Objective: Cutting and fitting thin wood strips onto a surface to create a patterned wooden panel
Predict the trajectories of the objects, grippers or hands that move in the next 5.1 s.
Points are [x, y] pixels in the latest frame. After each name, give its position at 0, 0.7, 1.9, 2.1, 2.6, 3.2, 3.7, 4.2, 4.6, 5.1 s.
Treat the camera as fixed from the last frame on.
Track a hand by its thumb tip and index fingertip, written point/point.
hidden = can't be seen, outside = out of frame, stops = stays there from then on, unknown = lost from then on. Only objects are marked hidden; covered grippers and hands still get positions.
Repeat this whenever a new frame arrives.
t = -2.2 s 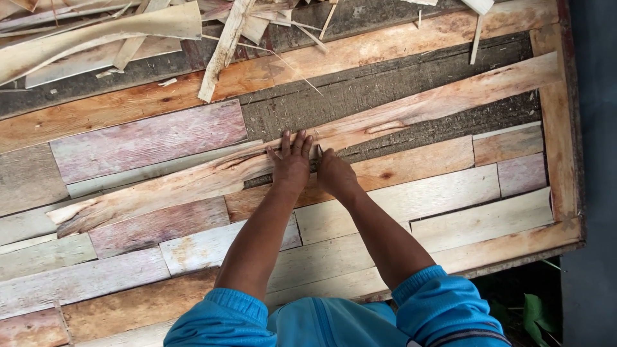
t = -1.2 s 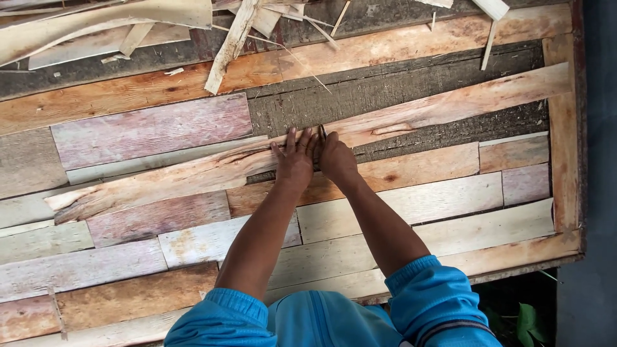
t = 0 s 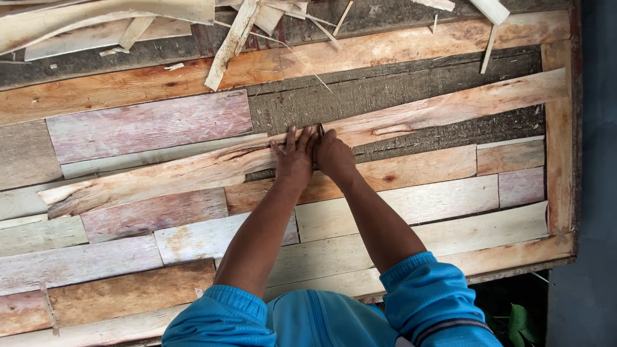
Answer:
red utility knife: [320, 133] [327, 160] [325, 120] [320, 114] [319, 109] [316, 104] [315, 102] [321, 127] [327, 119] [318, 111]
orange wood strip with dark streaks: [434, 111] [433, 112] [450, 78] [447, 74] [441, 74] stops
long tan wood strip piece: [174, 175] [174, 177] [163, 147] [162, 141] [148, 143] [147, 145] [145, 144] [153, 141] [155, 144] [150, 143]
left hand: [304, 162]/[315, 135] [303, 160]/[314, 134] [305, 116]/[292, 110] [306, 110]/[290, 103] [307, 105]/[294, 103] stops
right hand: [320, 144]/[326, 144] [328, 176]/[332, 174] [328, 130]/[331, 130] [321, 127]/[327, 128] [319, 120]/[323, 123] [317, 117]/[321, 117] [318, 118]/[320, 114] [327, 141]/[329, 139] [328, 131]/[332, 131] [319, 124]/[323, 126]

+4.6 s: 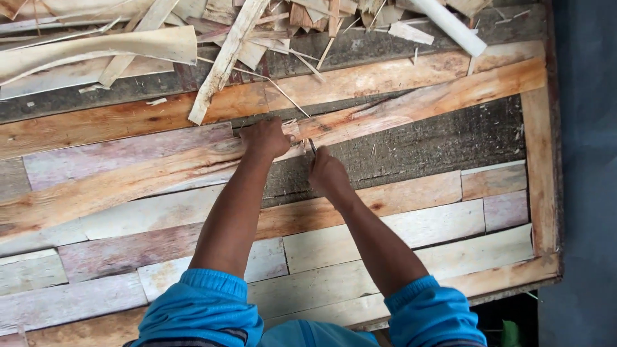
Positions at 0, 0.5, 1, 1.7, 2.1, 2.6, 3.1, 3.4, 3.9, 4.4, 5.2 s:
red utility knife: [312, 148] [303, 140] [306, 151] [310, 127] [309, 127] [307, 129] [307, 127] [305, 128] [306, 129] [352, 154] [356, 182]
orange wood strip with dark streaks: [422, 104] [422, 102] [423, 101] [436, 101] [437, 101] [433, 102] [433, 101] [430, 101] [423, 102] [423, 101] [414, 139]
long tan wood strip piece: [135, 179] [129, 178] [129, 180] [106, 160] [119, 200] [116, 216] [112, 235] [75, 252] [83, 64] [16, 79] [16, 79]
left hand: [290, 135]/[277, 127] [290, 135]/[278, 128] [289, 134]/[276, 126] [301, 127]/[291, 129] [294, 145]/[279, 137] [282, 141]/[281, 140] [298, 165]/[277, 153] [274, 171]/[254, 154] [267, 77]/[269, 39] [303, 140]/[299, 117] [290, 183]/[291, 151]
right hand: [313, 161]/[317, 160] [304, 153]/[309, 154] [312, 166]/[317, 156] [300, 139]/[309, 139] [303, 136]/[308, 140] [300, 136]/[306, 140] [302, 137]/[306, 140] [301, 136]/[307, 141] [299, 137]/[310, 141] [341, 134]/[346, 143] [349, 162]/[356, 164]

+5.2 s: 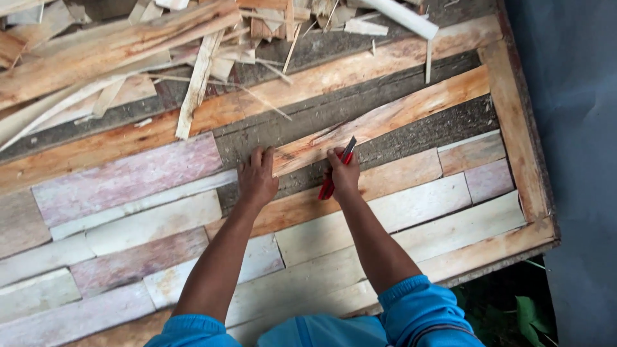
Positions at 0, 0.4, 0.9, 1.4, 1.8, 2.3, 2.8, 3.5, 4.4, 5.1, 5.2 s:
red utility knife: [337, 169] [321, 158] [324, 166] [302, 178] [302, 177] [302, 175] [304, 123] [365, 173] [322, 154] [328, 174] [328, 174]
orange wood strip with dark streaks: [384, 120] [360, 142] [356, 161] [332, 169] [332, 169] [337, 169] [293, 111] [327, 162] [334, 198] [334, 167] [334, 169]
left hand: [275, 178]/[271, 148] [256, 202]/[255, 170] [237, 219]/[220, 195] [244, 225]/[214, 198] [243, 225]/[218, 195] [239, 211]/[218, 194] [250, 204]/[235, 185] [285, 220]/[270, 182] [280, 231]/[282, 200] [286, 206]/[284, 174] [287, 204]/[286, 173]
right hand: [328, 150]/[335, 152] [331, 174]/[315, 145] [332, 184]/[319, 156] [311, 195]/[295, 167] [309, 194]/[294, 166] [306, 187]/[300, 165] [314, 119]/[312, 123] [368, 145]/[372, 149] [306, 162]/[302, 158] [334, 193]/[314, 161] [333, 188]/[317, 161]

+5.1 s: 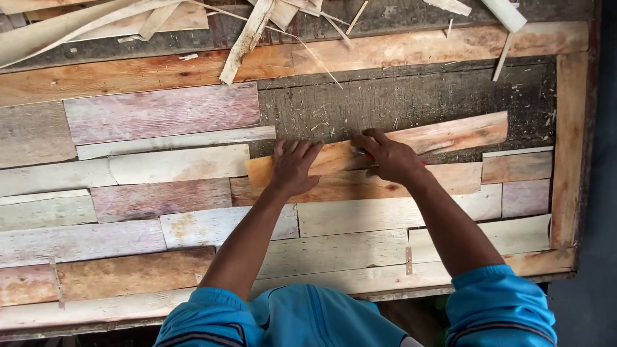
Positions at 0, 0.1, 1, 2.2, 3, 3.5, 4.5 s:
red utility knife: [367, 154] [367, 154] [365, 152] [371, 186] [374, 187] stops
left hand: [314, 177]/[321, 144] [316, 175]/[323, 143] [301, 171]/[299, 142] [303, 200]/[303, 176] stops
right hand: [368, 176]/[357, 137] [369, 170]/[359, 139] [366, 169]/[359, 137] [370, 196]/[369, 175] stops

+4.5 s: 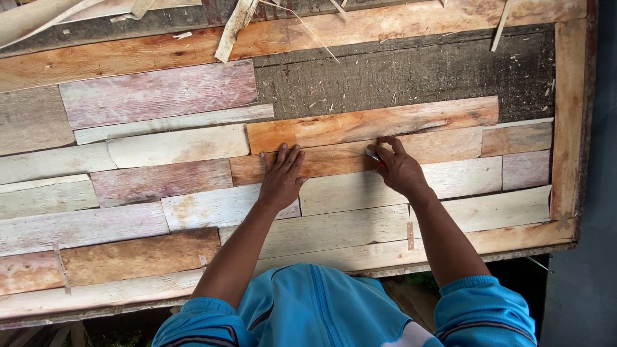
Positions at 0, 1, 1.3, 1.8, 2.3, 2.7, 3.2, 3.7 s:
red utility knife: [378, 160] [375, 140] stops
left hand: [305, 178]/[303, 153] [315, 162]/[306, 130] stops
right hand: [373, 170]/[374, 149] [368, 149]/[370, 123] stops

